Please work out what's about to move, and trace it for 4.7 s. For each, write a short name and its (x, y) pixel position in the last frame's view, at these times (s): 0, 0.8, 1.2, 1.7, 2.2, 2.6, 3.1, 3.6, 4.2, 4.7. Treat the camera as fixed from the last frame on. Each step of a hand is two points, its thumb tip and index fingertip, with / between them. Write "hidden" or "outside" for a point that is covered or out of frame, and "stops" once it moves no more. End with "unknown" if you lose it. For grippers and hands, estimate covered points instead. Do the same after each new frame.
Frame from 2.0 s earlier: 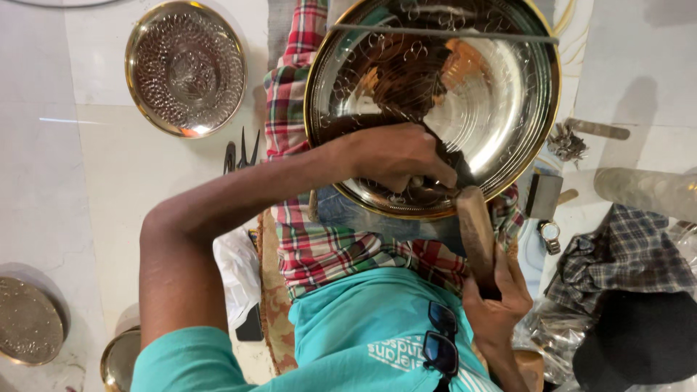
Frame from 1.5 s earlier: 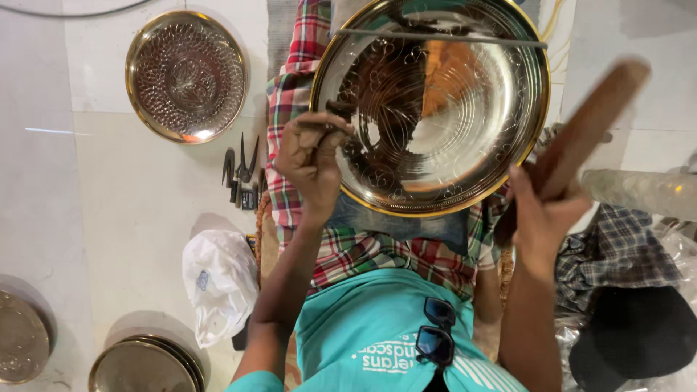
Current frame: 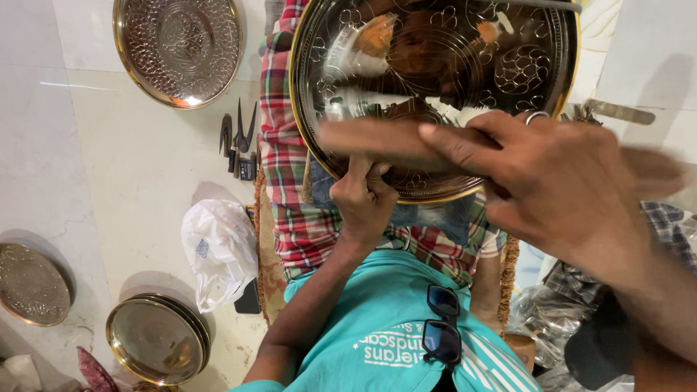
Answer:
wooden mallet stick: (501, 155) (513, 222) (477, 245) (484, 220) (486, 132) (487, 237) (502, 235) (486, 208) (471, 158) (459, 104)
small metal engraving chisel: hidden (428, 168) (436, 167) (445, 167) (386, 157) (417, 141) (431, 143) (443, 146) (427, 140) (414, 135)
left hand: (370, 170)/(376, 143) (386, 168)/(429, 156) (409, 172)/(447, 183) (392, 166)/(440, 161) (377, 177)/(385, 148) (401, 148)/(422, 130) (411, 152)/(459, 162) (404, 161)/(446, 153) (395, 164)/(420, 135) (399, 163)/(412, 124)
right hand: (490, 180)/(433, 140) (488, 247)/(516, 219) (460, 269)/(492, 248) (478, 252)/(505, 217) (513, 173)/(487, 109) (472, 223)/(534, 212) (465, 256)/(504, 232) (482, 242)/(508, 210) (493, 198)/(508, 145) (489, 168)/(473, 97)

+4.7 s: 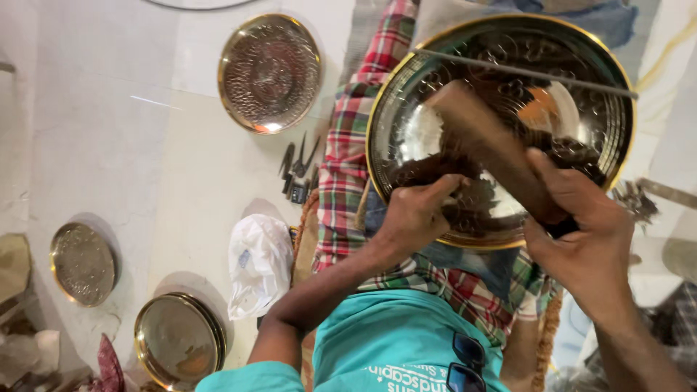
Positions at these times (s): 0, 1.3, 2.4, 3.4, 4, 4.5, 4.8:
wooden mallet stick: (510, 163) (496, 186) (485, 178) (540, 286) (508, 290) (563, 300) (531, 287)
small metal engraving chisel: (461, 185) (429, 198) (430, 188) hidden (478, 215) (480, 222) (476, 221)
left hand: (442, 210)/(460, 175) (420, 211)/(429, 188) (428, 223)/(438, 199) (442, 218)/(485, 220) (436, 214)/(485, 214) (431, 206)/(486, 215) (431, 213)/(480, 212)
right hand: (533, 228)/(525, 159) (510, 218)/(490, 160) (492, 217)/(458, 163) (509, 311)/(546, 282) (483, 322)/(522, 295) (508, 313)/(546, 295) (503, 311)/(538, 279)

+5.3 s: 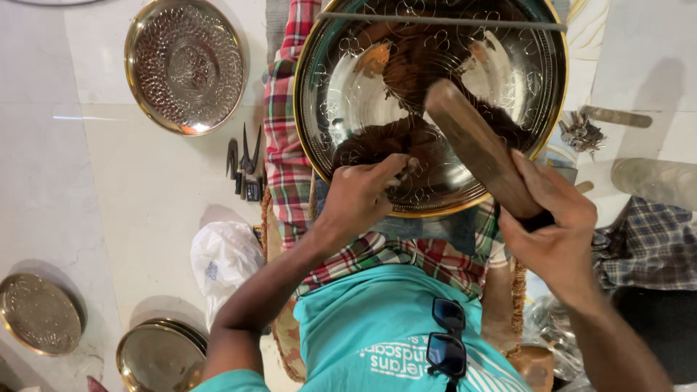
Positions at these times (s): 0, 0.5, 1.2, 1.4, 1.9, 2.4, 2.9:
wooden mallet stick: (492, 161) (480, 150) (460, 145) (453, 145) (463, 154) (436, 143) (446, 149)
small metal engraving chisel: (405, 170) (379, 182) hidden hidden hidden (393, 171) hidden
left hand: (384, 190)/(409, 156) (378, 196)/(377, 169) (383, 193)/(374, 174) (383, 194)/(372, 172) (379, 185)/(371, 172) (385, 185)/(391, 159) (383, 187)/(384, 167)
right hand: (511, 221)/(509, 158) (497, 189)/(442, 138) (442, 170)/(386, 133) (435, 176)/(373, 139) (450, 182)/(396, 143) (468, 187)/(443, 121) (441, 178)/(384, 138)

